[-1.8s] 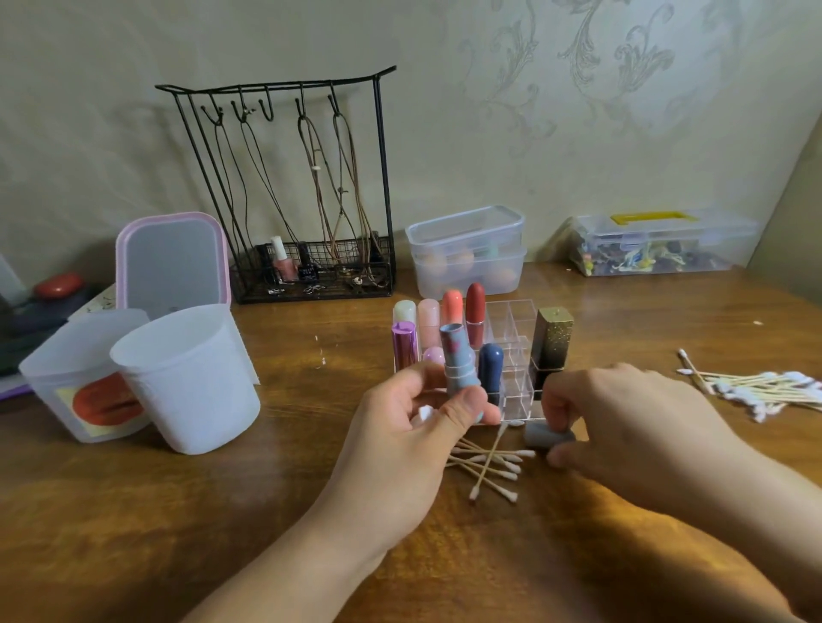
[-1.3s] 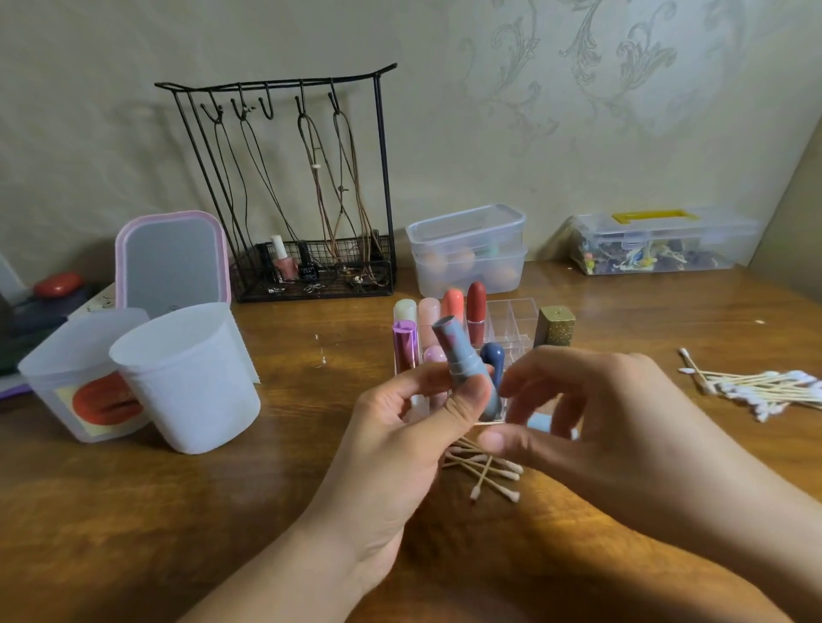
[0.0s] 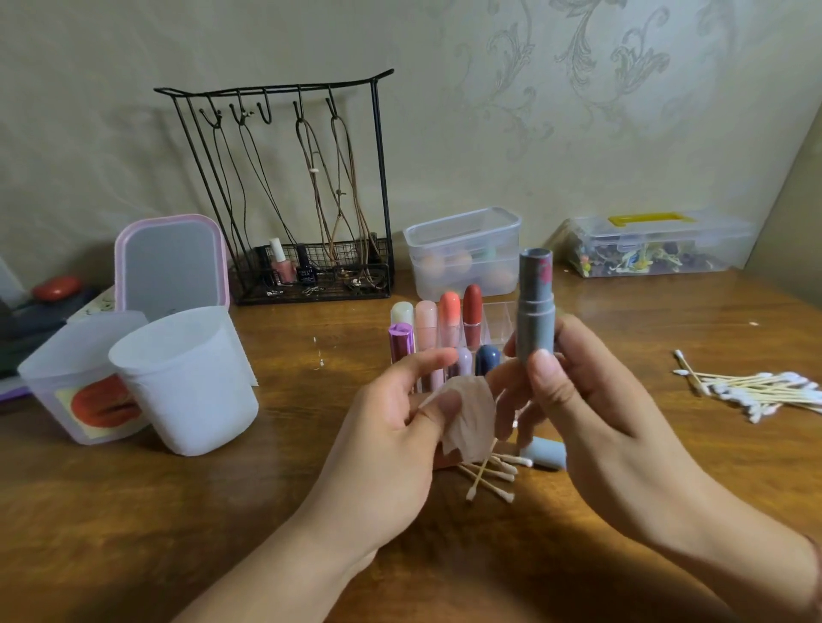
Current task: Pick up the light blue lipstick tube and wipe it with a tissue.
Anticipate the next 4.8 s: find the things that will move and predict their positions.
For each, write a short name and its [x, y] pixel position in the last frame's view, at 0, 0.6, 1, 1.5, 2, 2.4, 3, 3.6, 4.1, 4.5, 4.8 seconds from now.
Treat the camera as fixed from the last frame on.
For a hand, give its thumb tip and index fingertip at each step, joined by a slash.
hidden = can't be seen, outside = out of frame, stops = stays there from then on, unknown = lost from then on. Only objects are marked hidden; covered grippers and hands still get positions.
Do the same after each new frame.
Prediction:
light blue lipstick tube: [536, 315] [525, 317] [523, 317] [510, 328] [532, 305] [539, 299] [567, 274] [519, 315] [486, 360] [477, 363] [473, 388]
white tissue: [467, 417] [475, 433] [468, 427] [471, 445] [473, 439] [516, 426] [502, 434] [444, 391] [459, 392] [462, 384] [463, 395]
left hand: [463, 389]/[471, 347] [462, 386]/[475, 373] [456, 385]/[467, 360] [458, 395]/[487, 397] [483, 405]/[484, 394] [477, 394]/[474, 413] [469, 411]/[496, 409] [499, 411]/[470, 361] [468, 384]/[473, 345] [451, 369]/[477, 355] [466, 378]/[474, 357]
right hand: [531, 350]/[498, 363] [532, 353]/[507, 385] [532, 356]/[490, 375] [524, 353]/[492, 393] [544, 333]/[505, 367] [552, 335]/[514, 363] [571, 311]/[547, 343] [544, 337]/[490, 374] [503, 386]/[510, 407] [483, 405]/[522, 416] [471, 427]/[500, 428]

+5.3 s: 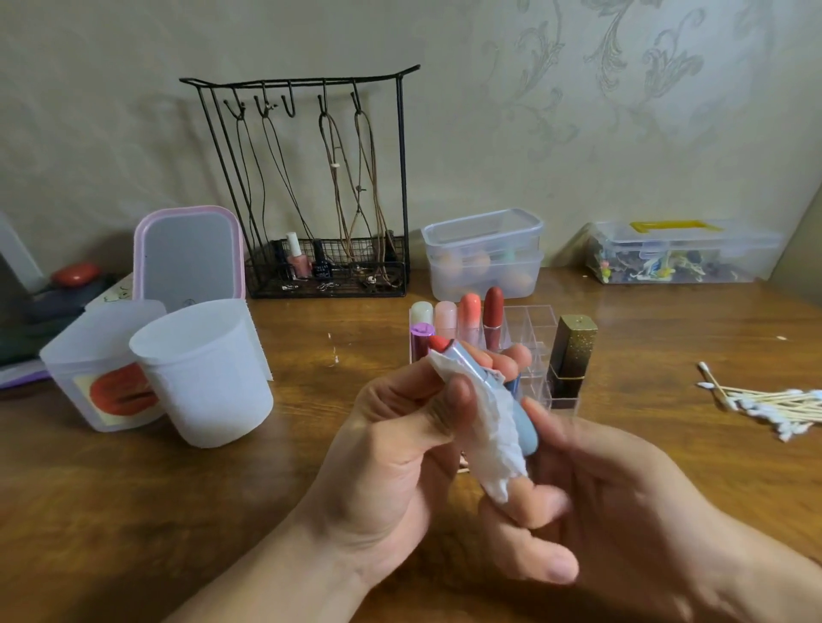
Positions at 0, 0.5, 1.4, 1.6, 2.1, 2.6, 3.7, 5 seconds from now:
light blue lipstick tube: [498, 396] [504, 400] [479, 383] [496, 402] [500, 351] [489, 381] [484, 381] [502, 372]
white tissue: [488, 424] [498, 428] [483, 409] [488, 432] [489, 380] [476, 386] [475, 396] [463, 397]
left hand: [484, 388]/[505, 366] [497, 383]/[514, 372] [477, 380]/[497, 363] [475, 377]/[506, 378] [466, 354]/[480, 321] [474, 376]/[485, 350] [477, 382]/[481, 350] [472, 353]/[490, 364]
right hand: [507, 398]/[461, 422] [489, 396]/[521, 473] [505, 420]/[494, 435] [485, 392]/[493, 470] [533, 403]/[489, 429] [494, 422]/[502, 435] [504, 371]/[537, 486] [529, 381]/[505, 448]

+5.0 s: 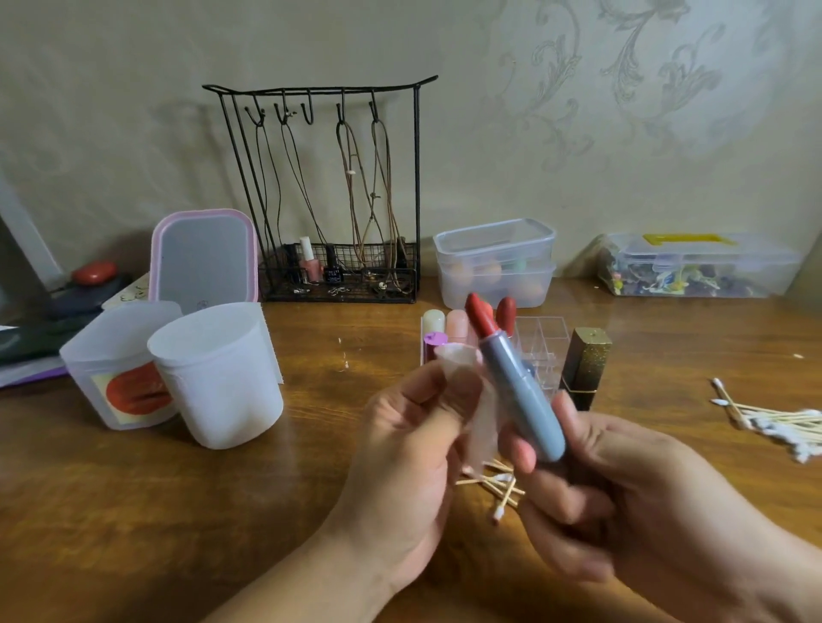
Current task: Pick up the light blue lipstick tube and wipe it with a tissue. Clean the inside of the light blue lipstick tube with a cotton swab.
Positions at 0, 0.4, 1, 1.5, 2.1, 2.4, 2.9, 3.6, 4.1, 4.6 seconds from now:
light blue lipstick tube: [518, 385] [507, 379] [541, 414] [568, 442] [523, 419] [536, 424] [522, 417] [500, 404] [506, 409] [505, 414]
white tissue: [478, 409] [484, 487] [505, 527] [523, 530] [494, 523] [504, 534] [492, 526] [468, 510] stops
wooden cotton swab: [732, 403] [732, 403] [718, 389] [713, 383] [566, 388] [563, 389] [582, 377] [559, 387] stops
left hand: [488, 365]/[505, 376] [507, 386]/[532, 378] [567, 417]/[557, 436] [601, 462]/[583, 448] [525, 422]/[568, 421] [550, 419]/[579, 412] [540, 428]/[570, 419] [530, 400]/[526, 390] [534, 409]/[530, 392] [509, 400]/[521, 383]
right hand: [545, 395]/[519, 462] [513, 401]/[514, 451] [689, 429]/[709, 439] [703, 380]/[721, 389] [559, 396]/[565, 405] [557, 398]/[563, 405] [570, 378]/[570, 383] [549, 408]/[569, 397] [553, 411]/[556, 410] [553, 414]/[560, 419]

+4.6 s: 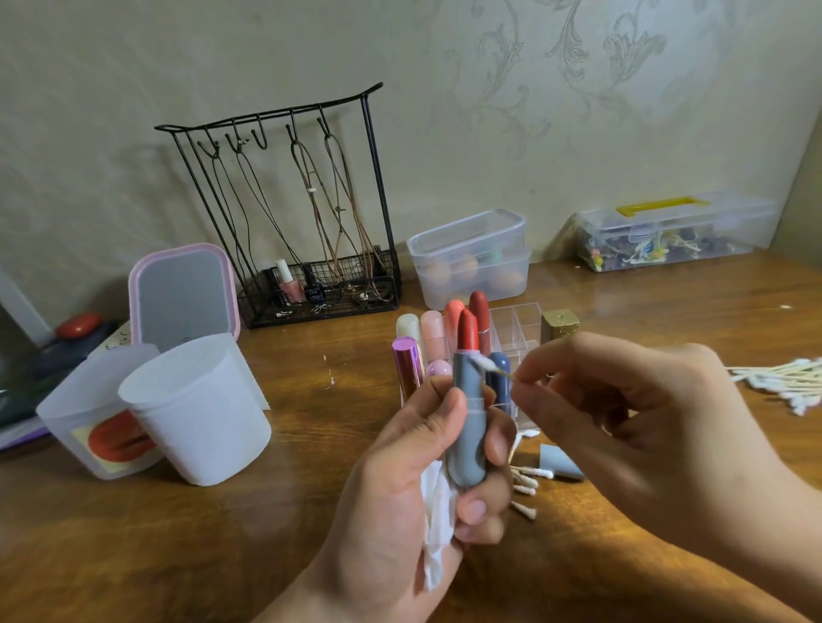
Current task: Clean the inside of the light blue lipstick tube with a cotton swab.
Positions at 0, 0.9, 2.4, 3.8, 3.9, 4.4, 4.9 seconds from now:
wooden cotton swab: [515, 378] [520, 378] [516, 396] [523, 376] [527, 374] [525, 374] [521, 396]
left hand: [468, 397]/[485, 377] [456, 394]/[501, 393] [474, 408]/[498, 386] [476, 406]/[501, 387] [474, 407]/[503, 386] [464, 402]/[507, 390] [446, 388]/[494, 385]
right hand: [514, 404]/[522, 408] [520, 396]/[524, 397] [516, 406]/[516, 409] [529, 390]/[532, 397] [531, 394]/[534, 400] [531, 395]/[530, 399] [522, 408]/[522, 408]

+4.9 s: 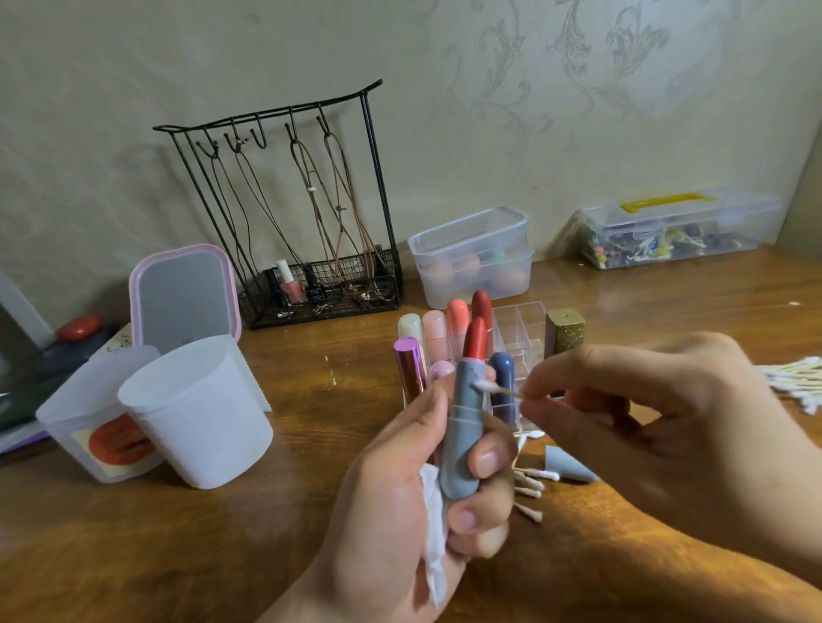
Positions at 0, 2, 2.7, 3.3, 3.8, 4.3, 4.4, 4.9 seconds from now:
white tissue: [434, 529] [420, 527] [423, 528] [434, 528] [423, 523] stops
wooden cotton swab: [527, 398] [539, 374] [539, 403] [532, 405] [544, 382] [542, 378] stops
left hand: [449, 391]/[498, 387] [465, 387]/[492, 415] [466, 384]/[501, 420] [455, 394]/[510, 409] [485, 405]/[495, 413] [487, 403]/[478, 426] [488, 410]/[479, 426] [475, 399]/[494, 409]
right hand: [528, 411]/[527, 410] [537, 374]/[536, 375] [535, 408]/[530, 417] [528, 419]/[519, 420] [543, 393]/[538, 396] [537, 386]/[523, 384] [537, 381]/[523, 379] [538, 375]/[521, 378]

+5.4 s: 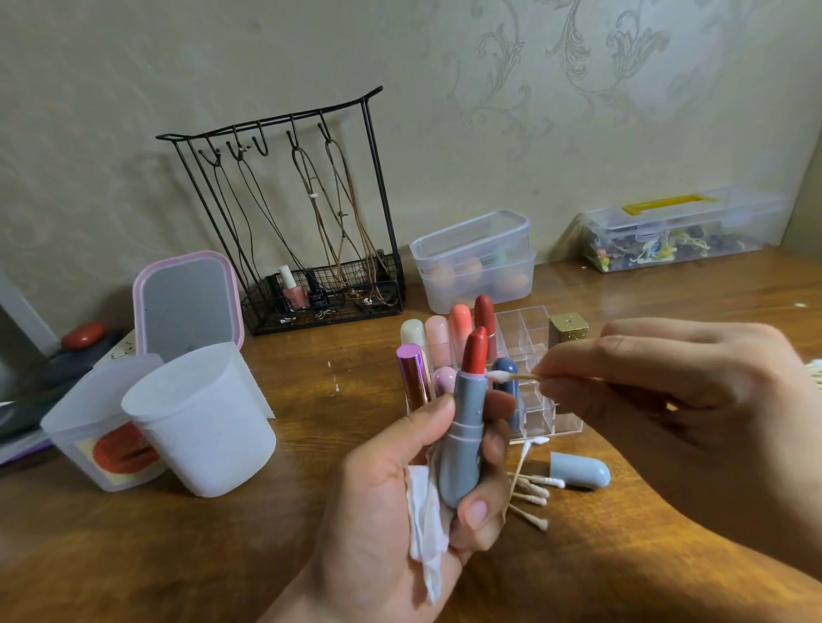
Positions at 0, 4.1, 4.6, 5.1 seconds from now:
light blue lipstick tube: [465, 433] [474, 431] [422, 399] [395, 402]
white tissue: [428, 528] [437, 533] [414, 502] [412, 515]
wooden cotton swab: [547, 379] [537, 424] [573, 343] [549, 413]
left hand: [456, 409]/[523, 425] [484, 433]/[511, 396] [413, 358]/[466, 378] [449, 394]/[459, 390]
right hand: [544, 382]/[531, 382] [526, 431]/[521, 451] [554, 352]/[548, 413] [529, 457]/[541, 426]

